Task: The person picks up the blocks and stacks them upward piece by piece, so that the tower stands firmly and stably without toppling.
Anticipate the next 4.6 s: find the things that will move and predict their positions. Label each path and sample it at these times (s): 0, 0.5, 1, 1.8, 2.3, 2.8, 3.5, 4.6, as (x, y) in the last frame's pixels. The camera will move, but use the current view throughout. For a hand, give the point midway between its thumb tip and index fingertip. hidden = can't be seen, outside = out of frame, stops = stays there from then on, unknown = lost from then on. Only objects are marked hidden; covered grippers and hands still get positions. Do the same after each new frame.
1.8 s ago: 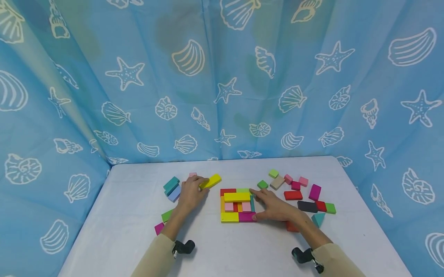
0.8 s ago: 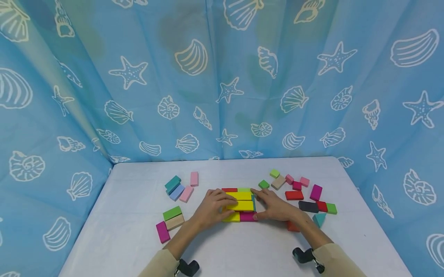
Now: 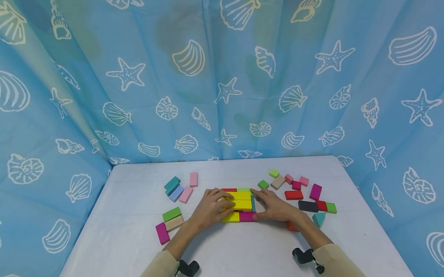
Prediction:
light pink block: (186, 195) (186, 195) (186, 195) (187, 191) (201, 199) (230, 201) (233, 199) (234, 200)
left hand: (237, 206) (240, 198) (239, 198) (195, 186) (209, 187) (236, 189) (238, 188) (226, 179)

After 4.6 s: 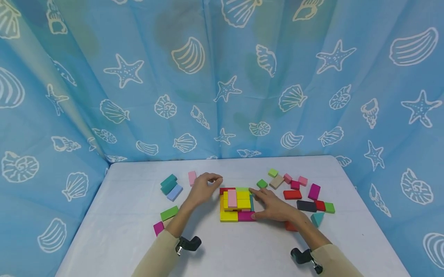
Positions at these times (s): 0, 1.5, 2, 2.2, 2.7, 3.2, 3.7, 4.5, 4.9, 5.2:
light pink block: (192, 178) (242, 190) (242, 197) (241, 197) stops
left hand: (225, 178) (246, 182) (247, 187) (246, 187) (246, 189) (246, 189) (245, 188) (221, 183) (193, 180) (183, 183)

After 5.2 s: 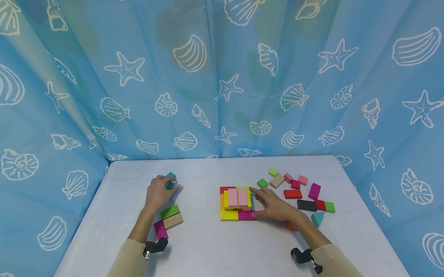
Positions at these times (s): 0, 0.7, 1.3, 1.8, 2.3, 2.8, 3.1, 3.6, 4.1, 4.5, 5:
light blue block: (178, 190) (195, 190) (237, 192) stops
teal rectangular block: (169, 186) (169, 186) (169, 186) (169, 186) (169, 186) (169, 186) (169, 186) (169, 186) (167, 189) (172, 191) (212, 190)
left hand: (184, 182) (206, 187) (245, 186) (246, 185) (246, 185) (241, 182) (216, 177) (183, 181) (173, 183) (181, 186) (218, 187)

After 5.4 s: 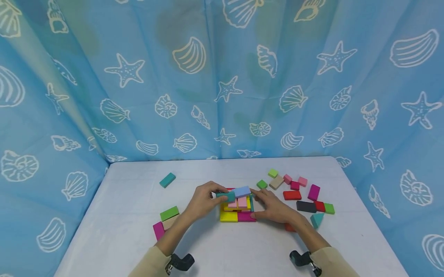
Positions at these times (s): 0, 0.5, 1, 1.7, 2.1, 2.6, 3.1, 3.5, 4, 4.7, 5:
teal rectangular block: (225, 197) (232, 200) (240, 200) stops
teal rectangular block: (167, 180) (167, 180) (167, 180) (167, 180) (167, 180) (167, 180) (167, 180) (169, 181) (175, 182) (233, 188) (237, 191)
left hand: (231, 193) (238, 195) (245, 196) (242, 194) (240, 194) (239, 190) (188, 174) (173, 178) (181, 179) (236, 183) (242, 185)

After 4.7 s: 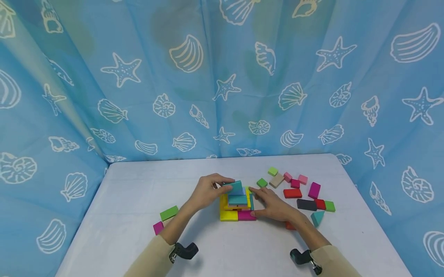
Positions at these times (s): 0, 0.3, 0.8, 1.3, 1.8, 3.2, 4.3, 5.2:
green rectangular block: (169, 212) (169, 212) (169, 212) (169, 212) (169, 212) (171, 213) (224, 199) (234, 199)
left hand: (236, 182) (241, 184) (241, 184) (240, 184) (227, 178) (175, 212) (222, 193) (230, 186)

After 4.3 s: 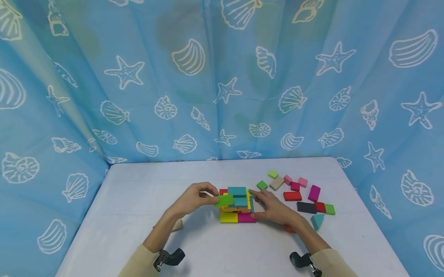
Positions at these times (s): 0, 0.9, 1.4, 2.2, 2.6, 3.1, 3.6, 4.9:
green rectangular block: (224, 201) (234, 201) (237, 200) stops
natural wood block: (177, 225) (177, 225) (177, 225) (177, 225) (175, 225) (184, 217) (220, 190) (237, 190)
left hand: (222, 195) (230, 188) (234, 188) (200, 205) (181, 223) (191, 210) (227, 186) (244, 183)

